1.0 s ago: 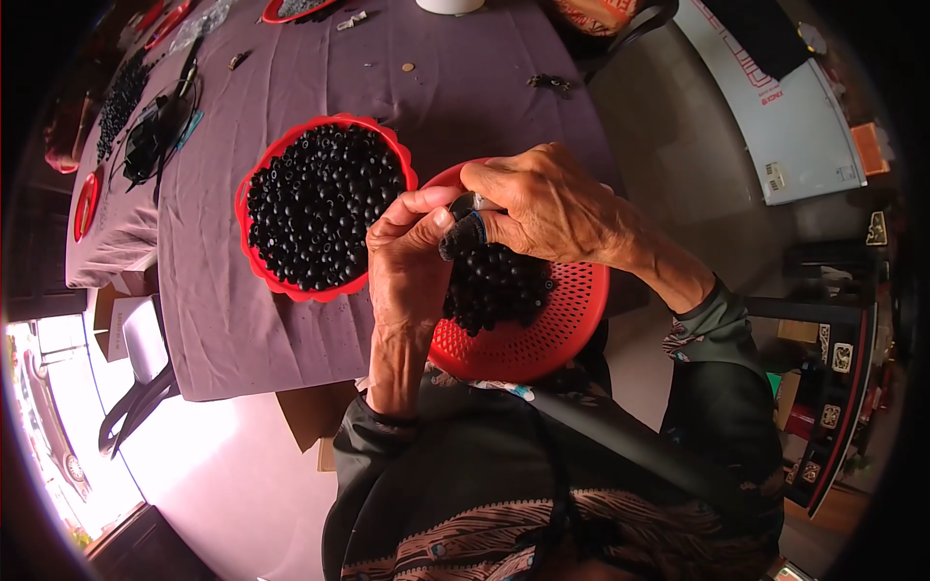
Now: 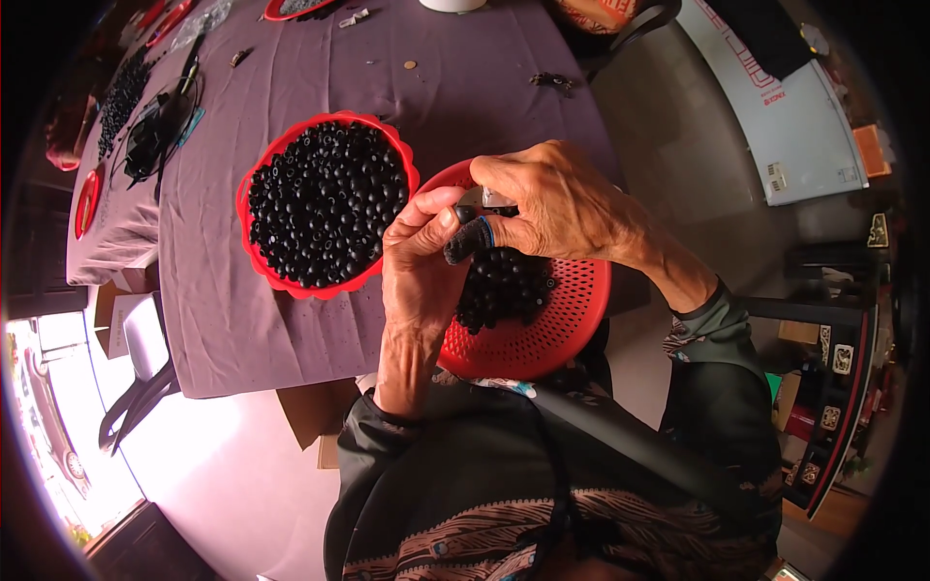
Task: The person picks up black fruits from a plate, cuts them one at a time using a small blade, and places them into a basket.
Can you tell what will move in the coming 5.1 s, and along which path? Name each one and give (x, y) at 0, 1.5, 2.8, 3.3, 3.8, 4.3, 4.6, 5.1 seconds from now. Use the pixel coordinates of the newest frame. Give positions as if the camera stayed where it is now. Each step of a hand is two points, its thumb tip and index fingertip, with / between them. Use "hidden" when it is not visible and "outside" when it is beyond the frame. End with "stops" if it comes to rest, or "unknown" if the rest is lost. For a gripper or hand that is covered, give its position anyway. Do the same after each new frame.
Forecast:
small metal blade: (481, 198) (479, 206) (487, 230) (496, 238) (495, 260) (456, 208) (443, 196) (454, 201)
small black fruit: hidden hidden hidden hidden hidden (375, 209) (419, 211) (439, 217)
left hand: (444, 213)/(449, 189) (449, 214)/(451, 190) (468, 204)/(463, 191) (446, 225)/(453, 215) (362, 212)/(356, 197) (361, 219)/(363, 191) (410, 220)/(409, 189) (437, 221)/(438, 195)
right hand: (468, 237)/(501, 189) (469, 236)/(509, 197) (511, 218)/(483, 196) (511, 236)/(487, 218) (509, 264)/(490, 249) (472, 220)/(462, 208) (446, 231)/(473, 196) (468, 231)/(473, 195)

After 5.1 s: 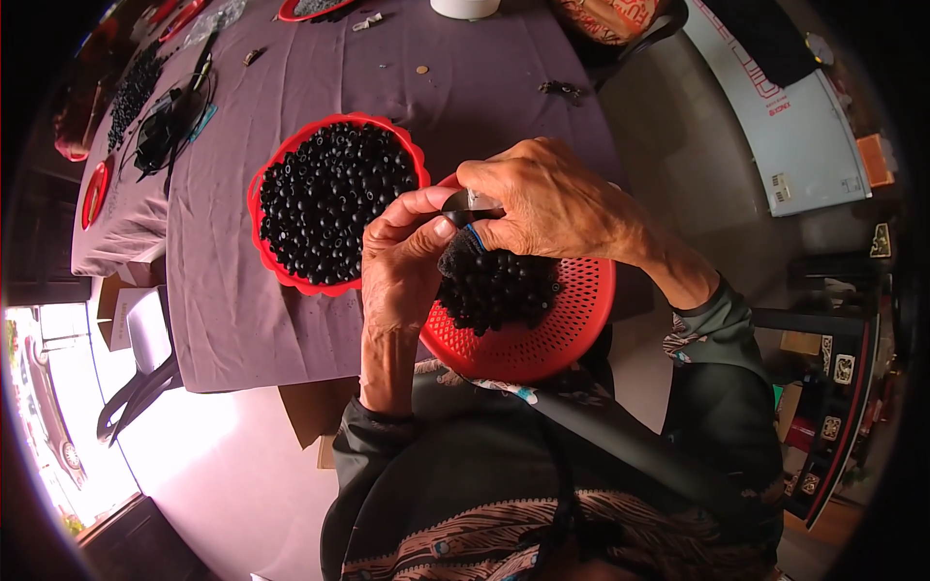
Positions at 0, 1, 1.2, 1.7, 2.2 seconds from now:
small metal blade: (466, 202) (483, 213) stops
small black fruit: (452, 216) (467, 218) stops
right hand: (479, 231)/(485, 196) (480, 236)/(505, 207) (478, 241)/(510, 209) (471, 245)/(505, 199) (482, 243)/(509, 207)

